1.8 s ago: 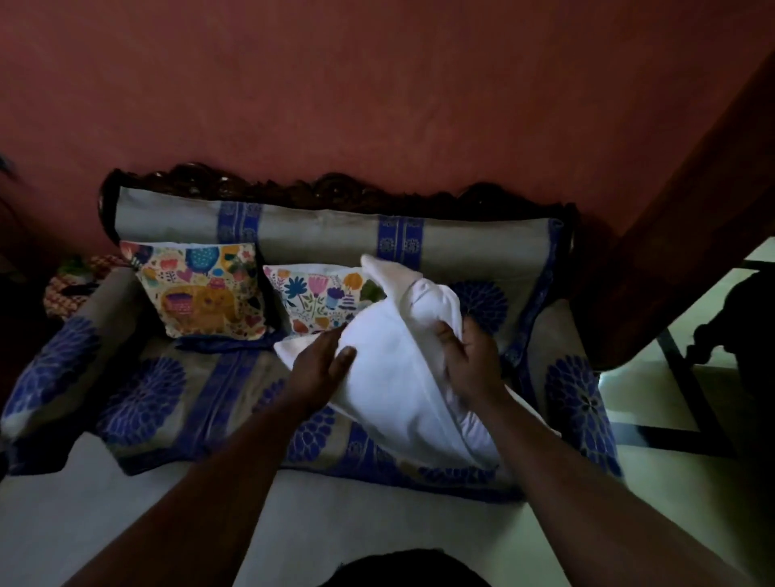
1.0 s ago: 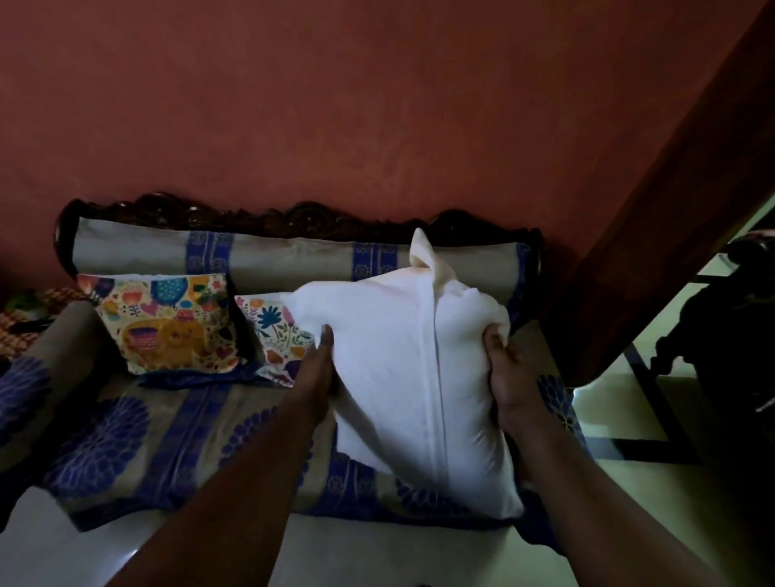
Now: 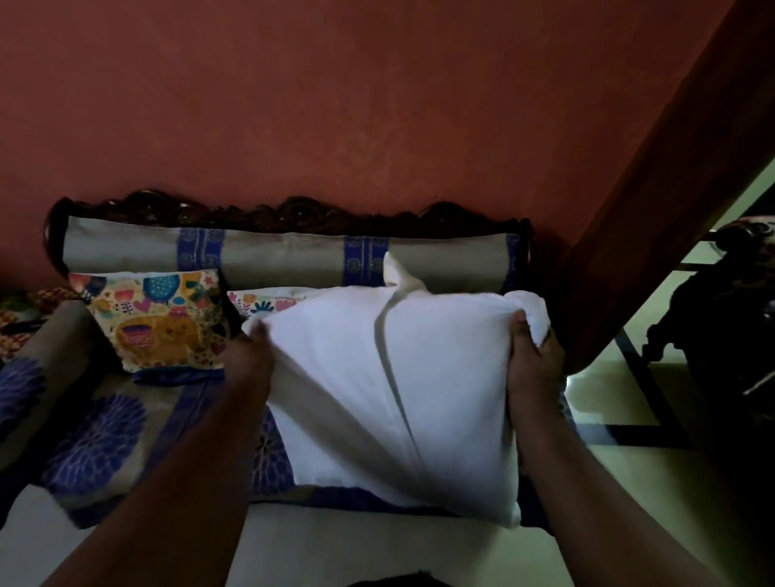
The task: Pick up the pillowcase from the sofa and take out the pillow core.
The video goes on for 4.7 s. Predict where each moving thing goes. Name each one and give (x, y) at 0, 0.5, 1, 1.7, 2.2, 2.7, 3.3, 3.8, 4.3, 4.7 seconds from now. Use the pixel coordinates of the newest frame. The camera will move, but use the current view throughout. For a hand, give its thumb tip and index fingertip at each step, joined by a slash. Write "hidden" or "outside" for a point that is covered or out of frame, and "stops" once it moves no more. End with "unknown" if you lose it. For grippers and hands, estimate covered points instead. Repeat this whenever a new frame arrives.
white pillowcase: (333, 387) (340, 374) (359, 351) (344, 397) (316, 448) (328, 449) (384, 369) (404, 340) (406, 356) (413, 349)
white pillow core: (446, 393) (435, 387) (454, 351) (436, 384) (450, 403) (482, 378) (445, 361) (432, 339) (440, 356) (431, 356)
left hand: (261, 320)/(255, 338) (318, 343)/(308, 345) (311, 371)/(323, 403) (319, 316)/(311, 344) (276, 347)/(280, 363) (283, 355)/(284, 359) (370, 353)/(372, 363) (393, 332)/(396, 340) (396, 342)/(400, 350) (406, 329)/(410, 336)
right hand: (520, 311)/(524, 311) (472, 362)/(467, 378) (453, 357)/(464, 347) (473, 385)/(477, 366) (488, 356)/(503, 351) (534, 350)/(543, 347) (459, 316)/(480, 341) (426, 351)/(442, 321) (448, 338)/(446, 333) (435, 330)/(440, 316)

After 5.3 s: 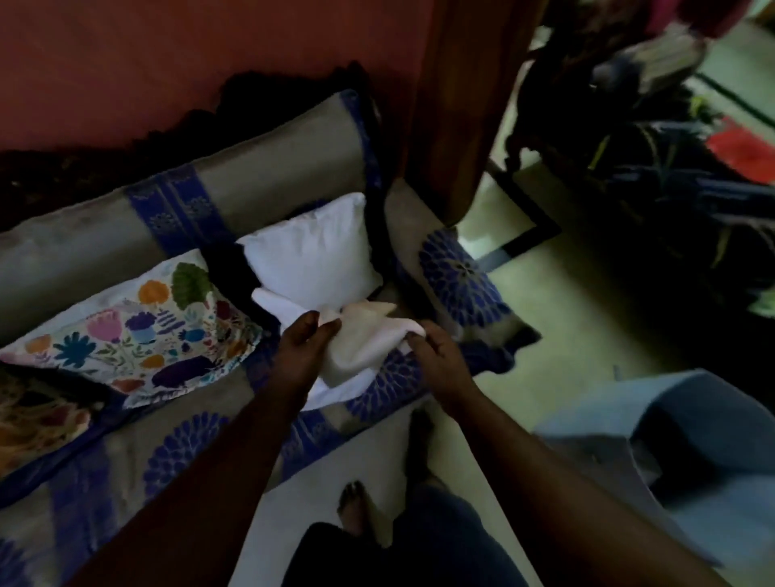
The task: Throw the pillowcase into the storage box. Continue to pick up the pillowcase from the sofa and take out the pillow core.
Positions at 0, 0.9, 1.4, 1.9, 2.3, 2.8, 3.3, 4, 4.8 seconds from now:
white pillowcase: (354, 345) outside outside outside hidden hidden hidden hidden hidden
floral print pillowcase: (145, 336) (145, 336) (145, 336) (145, 336) (145, 336) (155, 336) (139, 357) (117, 410) (161, 548)
left hand: (339, 323)/(339, 327) outside outside (645, 481)/(599, 430) (215, 493)/(191, 458) (111, 354)/(95, 352) (80, 329)/(117, 340) outside/(15, 433) outside
right hand: (406, 330)/(404, 341) outside outside (670, 473)/(662, 437) (293, 436)/(309, 388) (159, 297)/(177, 271) (157, 309)/(154, 308) (48, 431)/(63, 404) outside

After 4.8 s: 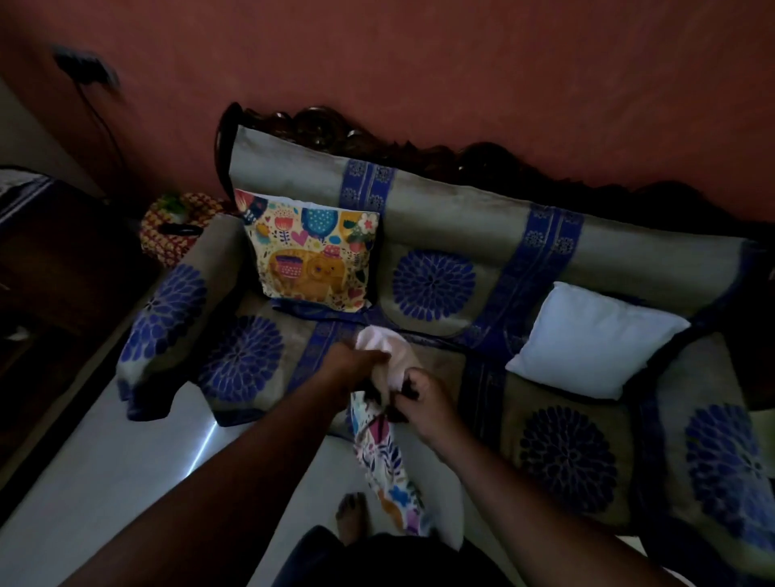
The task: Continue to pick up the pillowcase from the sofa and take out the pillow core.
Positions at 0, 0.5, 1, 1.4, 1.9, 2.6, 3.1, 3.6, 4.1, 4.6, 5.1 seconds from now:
floral print pillowcase: (400, 436) (401, 395) (404, 357) (394, 381) (390, 385) (384, 362) (387, 361) (388, 346) (400, 342) (401, 322) (401, 355)
left hand: (390, 350)/(378, 347) (409, 388)/(413, 370) (399, 282)/(378, 291) (409, 325)/(412, 332) (397, 315)/(398, 310) (415, 283)/(407, 286) (415, 280)/(408, 285) (383, 244)/(380, 253) (414, 239)/(413, 253) (428, 224)/(427, 235) (394, 277)/(392, 287)
right hand: (385, 392)/(395, 399) (433, 347)/(425, 352) (407, 388)/(426, 404) (435, 298)/(445, 312) (440, 300)/(432, 313) (432, 312)/(431, 313) (433, 303)/(425, 304) (431, 342)/(430, 333) (435, 321)/(436, 318) (434, 291)/(440, 299) (412, 323)/(423, 300)

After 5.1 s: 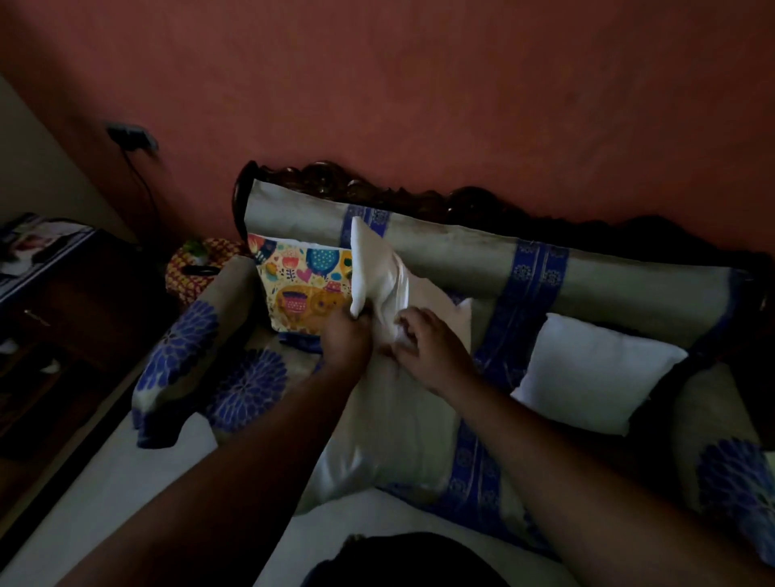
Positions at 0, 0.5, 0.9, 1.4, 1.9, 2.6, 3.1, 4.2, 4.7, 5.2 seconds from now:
floral print pillowcase: (390, 381) (387, 348) (377, 363) (341, 361) (339, 357) (377, 357) (395, 310) (403, 342) (382, 398) (377, 403)
white pillow core: hidden hidden hidden (373, 310) (373, 312) (411, 306) (423, 344) (435, 365) (430, 386) (393, 330)
left hand: (369, 303)/(370, 313) (375, 302)/(380, 306) (353, 292)/(358, 296) (309, 269)/(311, 271) (295, 254)/(310, 257) (391, 346)/(343, 311) (340, 353)/(323, 327) (397, 334)/(379, 308) (362, 291)/(369, 284) (352, 271)/(358, 302)
right hand: (384, 344)/(395, 324) (396, 354)/(407, 348) (398, 338)/(399, 324) (371, 437)/(370, 438) (347, 454)/(346, 457) (386, 339)/(393, 342) (431, 324)/(439, 337) (441, 334)/(438, 342) (424, 383)/(423, 352) (403, 361)/(414, 339)

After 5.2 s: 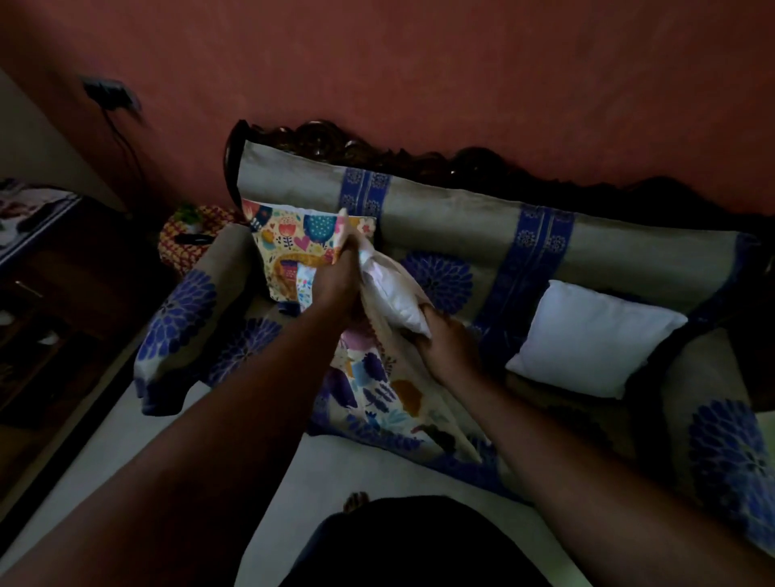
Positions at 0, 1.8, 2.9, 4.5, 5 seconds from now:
floral print pillowcase: (381, 369) (413, 331) (424, 300) (434, 355) (418, 373)
white pillow core: (397, 297) hidden (531, 342) (519, 332) (507, 318)
left hand: (354, 235)/(360, 268) (308, 271)/(327, 285) (331, 321)/(318, 318) (408, 267)/(416, 266) (358, 286)/(354, 278)
right hand: (407, 327)/(418, 305) (502, 336)/(484, 339) (540, 314)/(545, 299) (517, 292)/(550, 264) (545, 282)/(554, 278)

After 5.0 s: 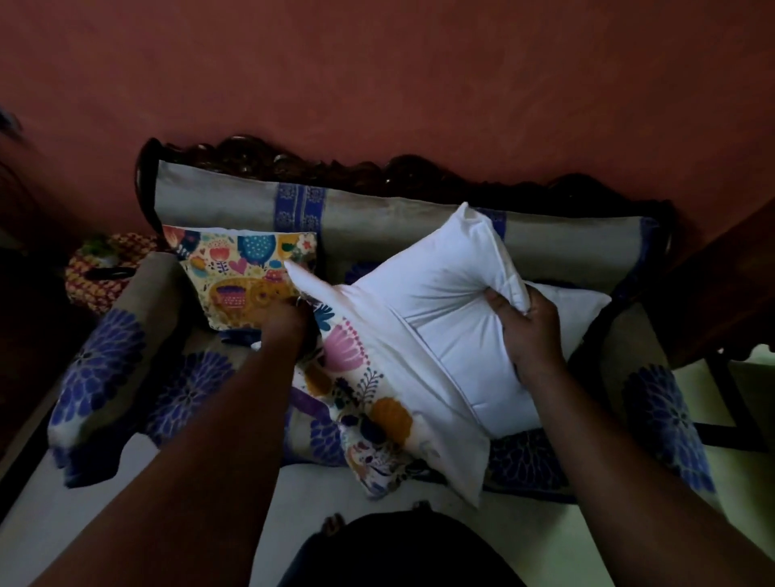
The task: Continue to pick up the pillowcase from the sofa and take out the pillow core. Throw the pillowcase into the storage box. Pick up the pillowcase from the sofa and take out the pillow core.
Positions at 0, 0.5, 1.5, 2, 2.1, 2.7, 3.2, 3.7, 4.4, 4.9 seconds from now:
floral print pillowcase: (378, 393) (357, 392) (348, 366) (365, 330) (366, 326) (471, 366) outside outside outside hidden
white pillow core: (458, 321) (468, 304) (411, 325) (404, 318) (403, 316) (403, 306) stops
left hand: (304, 312)/(299, 303) (270, 344)/(265, 343) (323, 323)/(319, 335) (349, 304)/(347, 315) (351, 301)/(350, 313) (469, 374)/(472, 361) outside outside outside outside/(688, 566)
right hand: (489, 290)/(497, 285) (557, 261)/(558, 268) (410, 285)/(405, 277) (391, 284)/(399, 264) (394, 287)/(404, 272) (428, 404)/(444, 379) outside outside outside outside

